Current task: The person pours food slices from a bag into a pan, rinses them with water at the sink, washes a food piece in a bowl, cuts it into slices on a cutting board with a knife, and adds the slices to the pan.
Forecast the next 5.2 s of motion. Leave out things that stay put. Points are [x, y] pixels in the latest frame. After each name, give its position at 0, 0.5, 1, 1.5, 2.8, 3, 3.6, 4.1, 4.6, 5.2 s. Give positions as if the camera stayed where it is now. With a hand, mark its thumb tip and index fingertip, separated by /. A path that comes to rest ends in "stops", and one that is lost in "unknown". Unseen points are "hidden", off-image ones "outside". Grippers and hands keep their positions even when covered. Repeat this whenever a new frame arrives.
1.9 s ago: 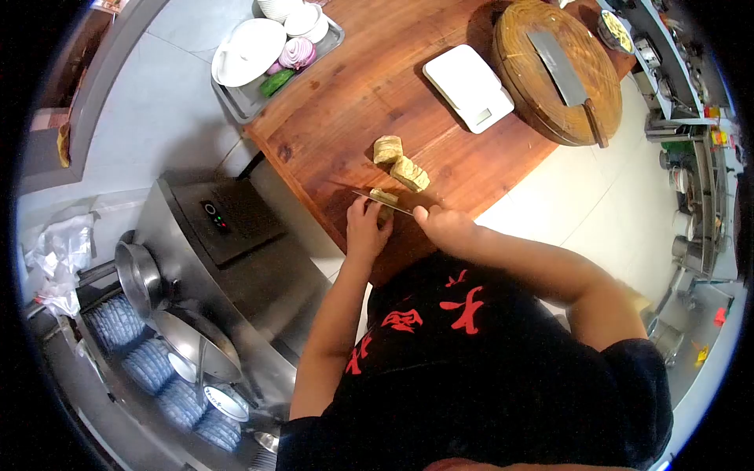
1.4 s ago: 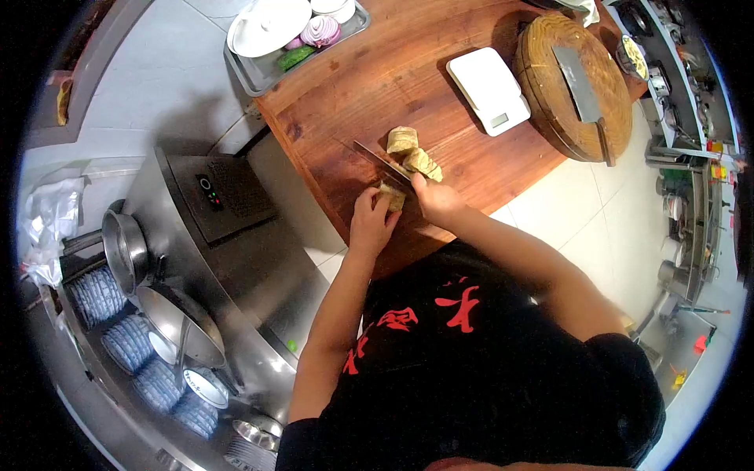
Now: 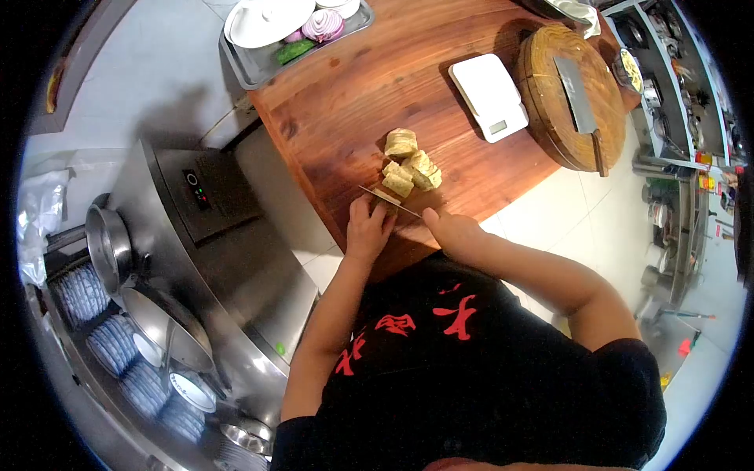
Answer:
steel cleaver: [391, 201] [390, 185] [392, 203] [380, 195] [442, 212] [436, 202] [390, 183] [381, 178] [428, 181] [479, 178]
bunch of yellow food slices: [397, 179] [397, 179] [397, 179] [397, 179] [401, 188] [385, 178] [383, 177] [383, 179] [385, 177] [385, 169]
left hand: [391, 215]/[386, 201] [389, 220]/[385, 209] [388, 217]/[383, 203] [390, 217]/[384, 202] [393, 195]/[385, 178] [383, 189]/[365, 179] [377, 186]/[363, 178] [374, 189]/[364, 182] [397, 191]/[361, 161] [398, 175]/[380, 162]
right hand: [436, 233]/[432, 221] [416, 216]/[424, 207] [438, 238]/[432, 225] [409, 227]/[415, 216] [473, 254]/[473, 242] [464, 244]/[461, 226] [440, 219]/[430, 201] [422, 206]/[421, 196] [446, 219]/[451, 210] [499, 214]/[504, 199]

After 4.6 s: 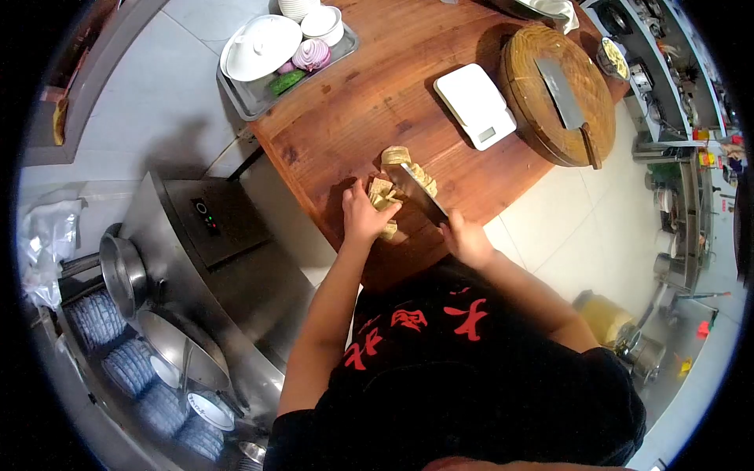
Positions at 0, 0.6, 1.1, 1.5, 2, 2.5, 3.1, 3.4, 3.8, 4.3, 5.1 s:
steel cleaver: [422, 193] [470, 185] [420, 240] [384, 397] [401, 395] [444, 278] [426, 202] [422, 202] [408, 196] [388, 221] [382, 219]
yellow food chunk: [388, 231] [388, 231] [388, 231] [388, 231] [388, 231] [388, 231] [383, 222] [386, 216] [385, 220] [381, 220] [379, 223]
bunch of yellow food slices: [382, 193] [382, 186] [359, 336] [427, 470] outside hidden hidden hidden hidden hidden hidden
left hand: [394, 206]/[358, 181] [394, 191]/[376, 180] [346, 353]/[338, 337] outside outside [387, 411]/[378, 410] [403, 247]/[387, 229] [396, 230]/[386, 213] [391, 232]/[379, 219] [386, 233]/[381, 220] [384, 233]/[378, 224]
right hand: [443, 227]/[447, 219] [493, 218]/[496, 203] [455, 255]/[442, 234] [413, 395]/[399, 386] [441, 396]/[433, 387] [480, 291]/[479, 281] [462, 229]/[460, 216] [453, 232]/[453, 221] [447, 225]/[443, 213] [439, 237]/[435, 232] [431, 237]/[420, 226]

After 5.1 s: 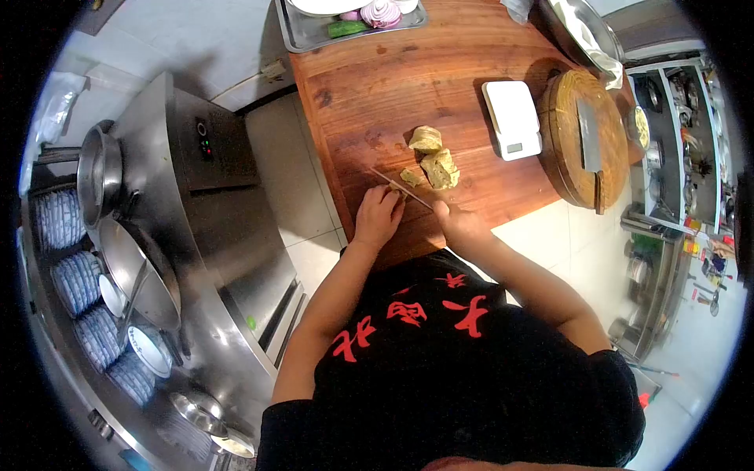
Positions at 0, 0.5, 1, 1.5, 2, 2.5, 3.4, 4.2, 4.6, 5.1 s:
steel cleaver: [404, 190] [393, 180] [373, 169] [394, 192] [387, 183] [394, 188] [396, 180] [400, 196] [397, 193] [398, 184]
left hand: [399, 205]/[397, 194] [398, 207]/[397, 194] [396, 206]/[395, 195] [396, 208]/[395, 198] [395, 210]/[394, 196] [385, 184]/[383, 184] [385, 181]/[383, 180] [384, 194]/[384, 193] [383, 189]/[382, 188] [383, 184]/[382, 182]
right hand: [447, 222]/[441, 208] [422, 216]/[429, 206] [409, 202]/[410, 190] [437, 222]/[434, 212] [424, 219]/[423, 207] [429, 214]/[425, 202] [408, 205]/[418, 197] [427, 223]/[430, 216] [419, 218]/[422, 212] [416, 208]/[420, 202]

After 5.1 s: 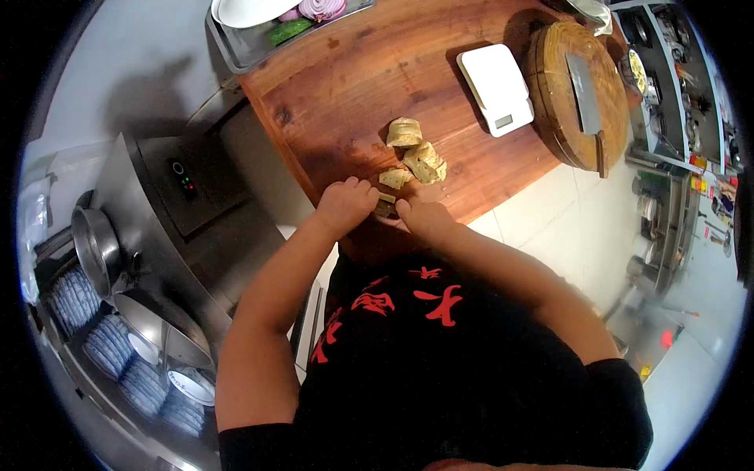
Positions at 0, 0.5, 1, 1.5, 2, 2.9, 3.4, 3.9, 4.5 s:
steel cleaver: [381, 197] [386, 215] [377, 210] [383, 198] [382, 235] [378, 221] [381, 221] [507, 180] [392, 230]
large yellow food chunk: [425, 162] [425, 162] [425, 162] [425, 162] [425, 162] [425, 162] [425, 162] [434, 167] [337, 149]
left hand: [365, 199]/[363, 198] [369, 214]/[367, 214] [361, 209]/[360, 210] [362, 196]/[362, 196] [364, 231]/[362, 234] [362, 216]/[359, 218] [370, 212]/[368, 206] [428, 168]/[453, 152] [343, 153]/[330, 142]
right hand: [404, 218]/[407, 210] [415, 233]/[415, 222] [407, 231]/[408, 223] [414, 210]/[412, 202] [414, 250]/[413, 241] [406, 235]/[407, 231] [410, 228]/[411, 219] [505, 218]/[510, 207] [434, 243]/[434, 236]

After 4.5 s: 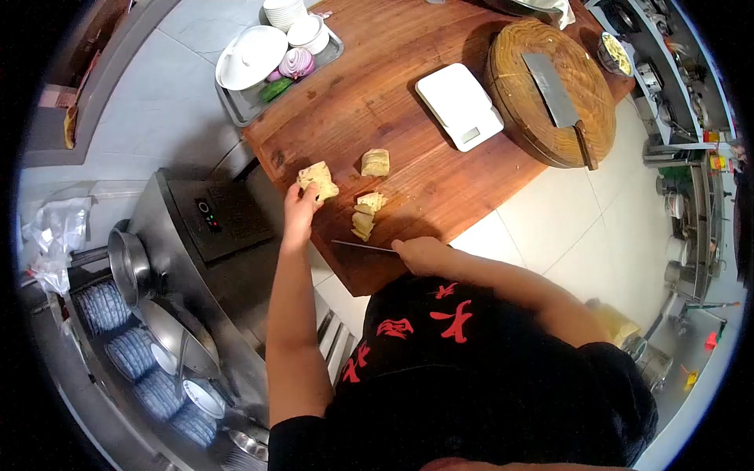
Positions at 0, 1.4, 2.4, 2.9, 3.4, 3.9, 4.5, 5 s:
steel cleaver: [364, 246] [387, 206] [359, 201] [337, 210] [354, 223] [355, 220] [347, 216] [344, 228]
yellow food chunk: [376, 162] [357, 222] [354, 223] [354, 225] [350, 226] stops
left hand: [314, 182]/[306, 174] [360, 236]/[347, 223] [355, 234]/[349, 224] [354, 236]/[349, 226] [352, 238]/[347, 230] [352, 240]/[346, 233] stops
right hand: [405, 256]/[406, 251] [423, 227]/[421, 220] [394, 225]/[397, 216] [373, 234]/[373, 221] [386, 254]/[390, 238] [396, 243]/[391, 233] [383, 240]/[382, 228] [379, 250]/[379, 242]

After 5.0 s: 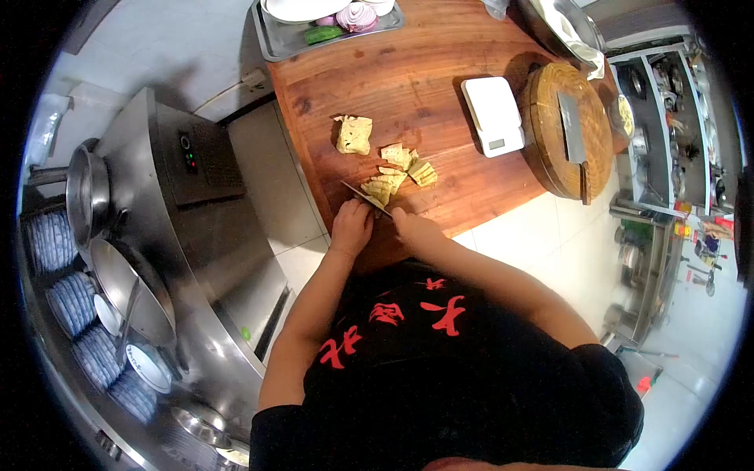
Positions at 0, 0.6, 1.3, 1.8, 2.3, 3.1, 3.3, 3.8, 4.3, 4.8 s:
steel cleaver: [366, 198] [391, 187] [406, 173] [383, 171] [379, 183] [379, 186] [381, 199] [382, 202] [387, 180] [365, 197]
yellow food chunk: [369, 204] [401, 174] hidden hidden hidden hidden hidden hidden hidden hidden
large yellow food chunk: [353, 134] [353, 134] [390, 189] [387, 193] [383, 189] [382, 200] [382, 198] [381, 202] [379, 201] [367, 204]
left hand: [369, 214]/[368, 208] [354, 156]/[341, 130] [393, 208]/[391, 185] [391, 210]/[387, 189] [390, 216]/[386, 196] [380, 219]/[379, 208] [376, 220]/[378, 211] [373, 217]/[375, 210] [375, 205]/[373, 201] [360, 230]/[353, 222]
right hand: [399, 229]/[401, 221] [425, 218]/[426, 212] [442, 208]/[441, 194] [409, 198]/[418, 189] [403, 223]/[412, 201] [408, 222]/[415, 205] [409, 237]/[414, 216] [410, 232]/[414, 216] [411, 211]/[416, 202] [399, 228]/[399, 218]

